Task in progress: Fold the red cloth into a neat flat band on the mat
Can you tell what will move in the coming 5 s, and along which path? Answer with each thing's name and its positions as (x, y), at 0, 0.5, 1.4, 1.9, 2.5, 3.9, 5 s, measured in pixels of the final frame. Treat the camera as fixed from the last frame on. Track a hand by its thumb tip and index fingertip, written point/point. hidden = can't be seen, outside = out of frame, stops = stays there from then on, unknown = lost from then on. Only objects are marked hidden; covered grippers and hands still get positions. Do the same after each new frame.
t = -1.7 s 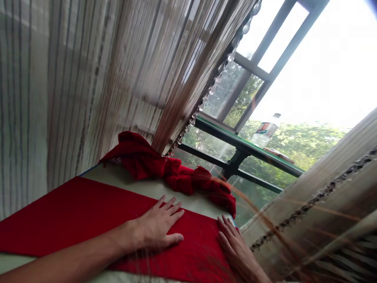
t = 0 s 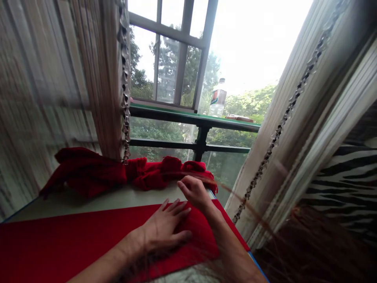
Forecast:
left hand: (191, 237)/(191, 210) (197, 249)/(200, 220) (195, 243)/(200, 224) (199, 253)/(208, 228) (208, 270)/(222, 248) (197, 244)/(197, 217) (197, 246)/(197, 216)
right hand: (176, 181)/(180, 189) (176, 183)/(180, 190) (176, 184)/(179, 192) (175, 185)/(177, 185) (178, 184)/(180, 192) (176, 185)/(180, 193) (173, 188)/(176, 196)

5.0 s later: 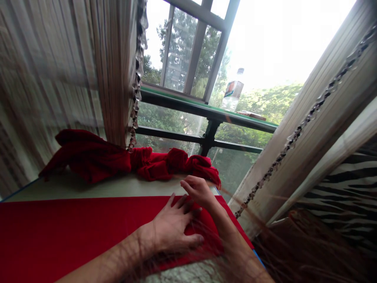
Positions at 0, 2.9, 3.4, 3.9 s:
left hand: (203, 242)/(203, 212) (116, 213)/(98, 220) (118, 207)/(96, 214) (117, 200)/(117, 206)
right hand: (180, 181)/(182, 189) (155, 203)/(166, 213) (158, 200)/(170, 210) (159, 199)/(171, 208)

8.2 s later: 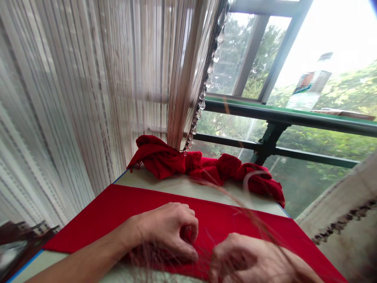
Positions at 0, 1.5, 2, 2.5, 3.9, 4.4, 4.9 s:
long red fringed cloth: (191, 228) (199, 217) (194, 226) (196, 236) (183, 226) (197, 226) (200, 226)
left hand: (196, 258)/(189, 244) (189, 218)/(192, 193) (194, 221)/(193, 198) (184, 224)/(178, 200) (166, 219)/(170, 196) (181, 218)/(184, 197) (179, 219)/(182, 197)

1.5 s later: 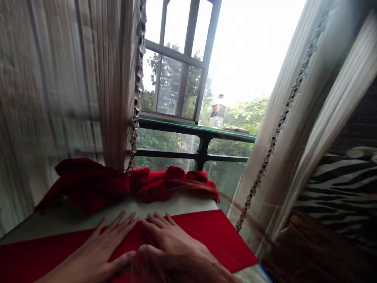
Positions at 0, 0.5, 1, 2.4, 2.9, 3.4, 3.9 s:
long red fringed cloth: (138, 248) (132, 262) (133, 274) (117, 270) (135, 260) (141, 257) (116, 266)
left hand: (128, 254)/(134, 220) (131, 256)/(134, 226) (115, 267)/(113, 237) (90, 272)/(103, 236) (116, 259)/(123, 229) (113, 262)/(121, 230) (169, 243)/(170, 219)
right hand: (137, 255)/(139, 221) (142, 246)/(144, 223) (153, 234)/(153, 212) (135, 263)/(138, 228) (163, 255)/(161, 222) (204, 230)/(198, 213) (176, 250)/(176, 222)

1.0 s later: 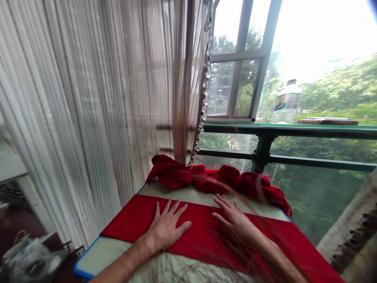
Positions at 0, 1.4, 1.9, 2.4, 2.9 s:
long red fringed cloth: (201, 234) (191, 226) (202, 226) (205, 227) (191, 223)
left hand: (191, 223)/(187, 206) (178, 220)/(180, 203) (190, 220)/(192, 203) (188, 222)/(190, 203) (228, 225)/(228, 208)
right hand: (214, 214)/(212, 199) (203, 227)/(202, 206) (224, 231)/(220, 208) (267, 231)/(259, 213) (236, 233)/(234, 213)

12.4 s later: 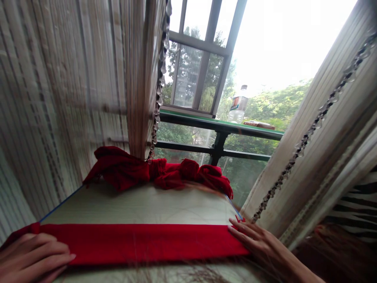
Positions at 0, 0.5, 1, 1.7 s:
long red fringed cloth: (144, 242) (145, 242) (150, 241) (161, 240)
right hand: (247, 240)/(227, 229) (245, 240)/(225, 229) (246, 242)/(226, 229) (250, 248)/(228, 229)

